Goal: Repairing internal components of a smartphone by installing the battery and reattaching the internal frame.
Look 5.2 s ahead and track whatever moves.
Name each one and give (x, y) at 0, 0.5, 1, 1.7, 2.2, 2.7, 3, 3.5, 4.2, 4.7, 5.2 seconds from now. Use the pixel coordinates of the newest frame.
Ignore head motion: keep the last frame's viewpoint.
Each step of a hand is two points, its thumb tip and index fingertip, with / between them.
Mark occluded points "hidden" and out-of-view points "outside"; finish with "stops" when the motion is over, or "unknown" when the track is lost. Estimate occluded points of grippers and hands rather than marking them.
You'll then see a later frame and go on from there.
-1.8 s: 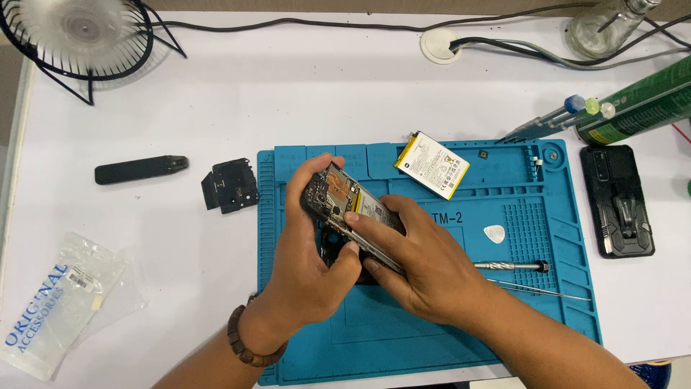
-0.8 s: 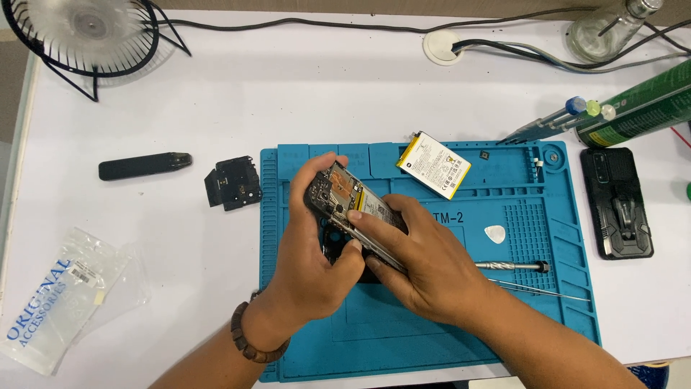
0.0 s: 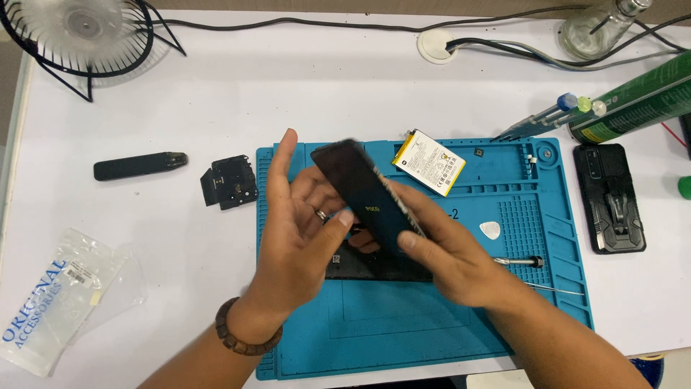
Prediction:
opened POCO smartphone: (370, 205) (374, 201) (383, 194) (376, 194) (377, 194) (377, 194) (376, 196) (375, 196) (390, 188) stops
left hand: (345, 213)/(290, 134) (335, 206)/(317, 171) (328, 197)/(336, 150) (320, 190)/(331, 157) (323, 194)/(331, 161) (323, 195)/(331, 159) (323, 199)/(331, 159) (331, 193)/(324, 156) (337, 210)/(325, 136) (337, 212)/(325, 135) (337, 194)/(337, 175)
right hand: (405, 238)/(386, 184) (409, 221)/(405, 162) (432, 191)/(422, 152) (427, 202)/(420, 169) (428, 200)/(420, 168) (428, 199)/(421, 166) (435, 192)/(421, 168) (411, 212)/(412, 190) (427, 205)/(429, 198) (429, 203)/(428, 198) (423, 208)/(430, 180)

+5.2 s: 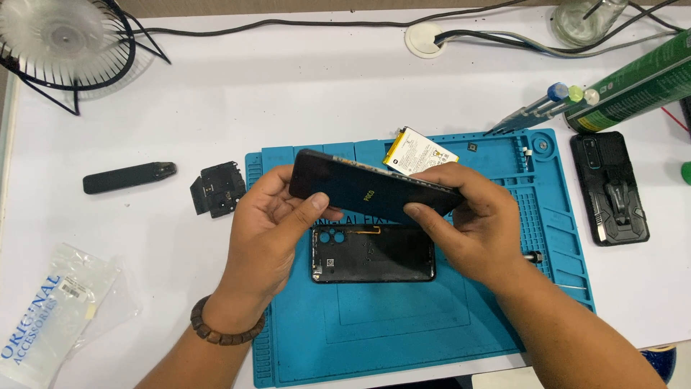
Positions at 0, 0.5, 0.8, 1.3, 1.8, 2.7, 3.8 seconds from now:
opened POCO smartphone: (375, 189) (356, 196) (356, 211) (367, 197) (367, 195) (366, 195) (367, 202)
left hand: (323, 197)/(323, 177) (311, 192)/(320, 168) (322, 194)/(322, 159) (333, 206)/(342, 179) (334, 206)/(343, 180) (336, 210)/(343, 180) (380, 245)/(362, 210)
right hand: (413, 207)/(420, 178) (404, 208)/(387, 181) (380, 246)/(368, 211) (380, 238)/(372, 202) (384, 234)/(376, 199) (384, 233)/(376, 198) (361, 274)/(372, 179)

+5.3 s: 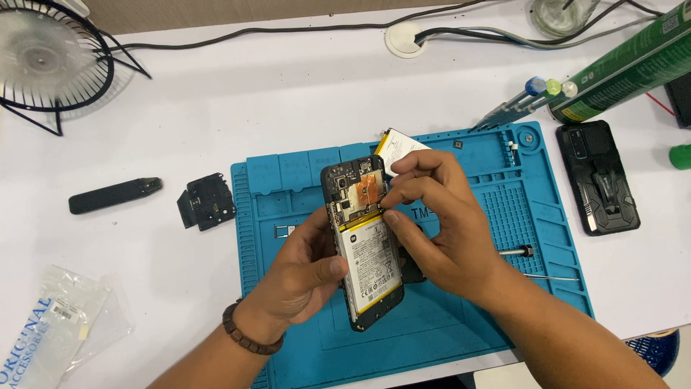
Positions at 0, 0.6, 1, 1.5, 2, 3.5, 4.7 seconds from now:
opened POCO smartphone: (362, 242) (368, 246) (354, 228) (348, 230) (347, 232) (340, 220) (322, 216)
white battery with yellow edges: (370, 263) (376, 266) (369, 252) (361, 253) (364, 255) (415, 230) hidden
white opening pick: hidden hidden hidden (473, 221) (400, 217) hidden (475, 220)
left hand: (346, 262)/(359, 206) (356, 267)/(369, 205) (346, 254)/(359, 188) (338, 260)/(356, 188) (336, 264)/(361, 200) (345, 247)/(344, 181) (319, 251)/(326, 168)
right hand: (391, 212)/(385, 204) (390, 216)/(391, 214) (457, 211)/(460, 200) (478, 237)/(483, 223) (401, 224)/(404, 219) (437, 216)/(428, 211) (462, 202)/(476, 174)

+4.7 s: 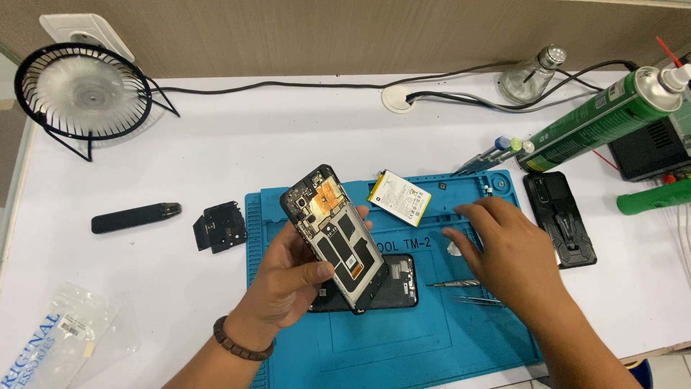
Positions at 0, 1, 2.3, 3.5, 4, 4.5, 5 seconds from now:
opened POCO smartphone: (335, 238) (334, 242) (358, 250) (363, 251) (364, 256) (357, 248) (350, 246)
white battery with yellow edges: (399, 198) (415, 204) (372, 260) (374, 263) (379, 267) (374, 256) (367, 252)
left hand: (334, 265)/(338, 200) (344, 268)/(339, 199) (356, 284)/(347, 207) (359, 285)/(352, 212) (363, 286)/(352, 214) (357, 275)/(338, 194) (357, 269)/(336, 194)
right hand: (447, 234)/(459, 210) (451, 223)/(390, 197) (378, 294)/(356, 219) (377, 294)/(354, 221) (380, 296)/(354, 226) (377, 290)/(362, 225) (367, 287)/(360, 226)

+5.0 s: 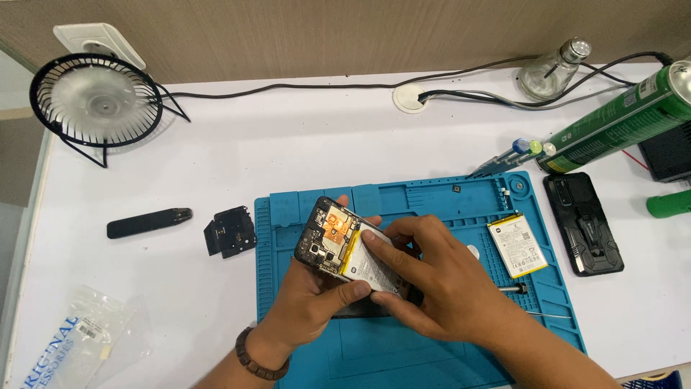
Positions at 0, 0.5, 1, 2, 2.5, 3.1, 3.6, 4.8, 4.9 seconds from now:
opened POCO smartphone: (358, 255) (354, 250) (352, 246) (347, 248) (373, 264) (374, 273) (373, 275) (370, 274) (365, 270)
white battery with yellow edges: (376, 263) (370, 259) (367, 255) (365, 259) (387, 280) (391, 293) (389, 293) (385, 294) (379, 288)
left hand: (365, 280)/(344, 200) (352, 262)/(332, 206) (348, 258)/(330, 206) (345, 252)/(335, 201) (366, 273)/(372, 249) (369, 278)/(381, 260) (367, 279)/(379, 267) (360, 277)/(372, 262) (356, 270)/(365, 254)
right hand: (376, 298)/(369, 235) (365, 289)/(358, 235) (382, 282)/(376, 211) (396, 251)/(381, 253) (390, 245)/(384, 250) (384, 249)/(390, 261) (383, 251)/(375, 258) (383, 250)/(371, 258) (378, 261)/(366, 232)

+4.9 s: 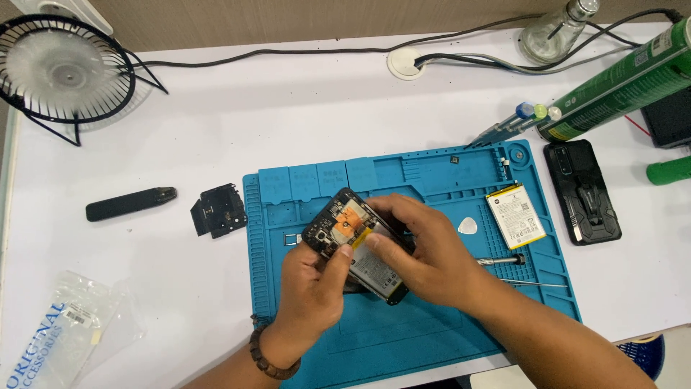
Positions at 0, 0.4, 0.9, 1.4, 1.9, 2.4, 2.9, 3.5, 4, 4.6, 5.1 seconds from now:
opened POCO smartphone: (360, 245) (355, 206) (385, 199) (374, 238) (365, 255) stops
white battery with yellow edges: (375, 264) (371, 210) (402, 201) (389, 237) (379, 256) stops
black phone back cover: (360, 285) (360, 285) (366, 281) (374, 330) (379, 344) (373, 339) (371, 337) (377, 336) (372, 337) (365, 330) (366, 331)
left hand: (350, 246)/(359, 229) (323, 226)/(341, 199) (329, 313)/(337, 245) (342, 353)/(344, 290) (349, 373)/(345, 313) (351, 374)/(341, 310) (344, 329)/(340, 306) (353, 309)/(354, 307) (355, 361)/(345, 307) (342, 364)/(333, 317) (349, 367)/(338, 310)
right hand: (373, 236)/(360, 207) (373, 249)/(377, 173) (409, 235)/(405, 177) (396, 272)/(388, 225) (388, 288)/(376, 243) (370, 318)/(371, 308) (369, 308)/(373, 304) (374, 305)/(372, 299) (366, 300)/(363, 295) (370, 307)/(370, 298) (365, 306)/(368, 299)

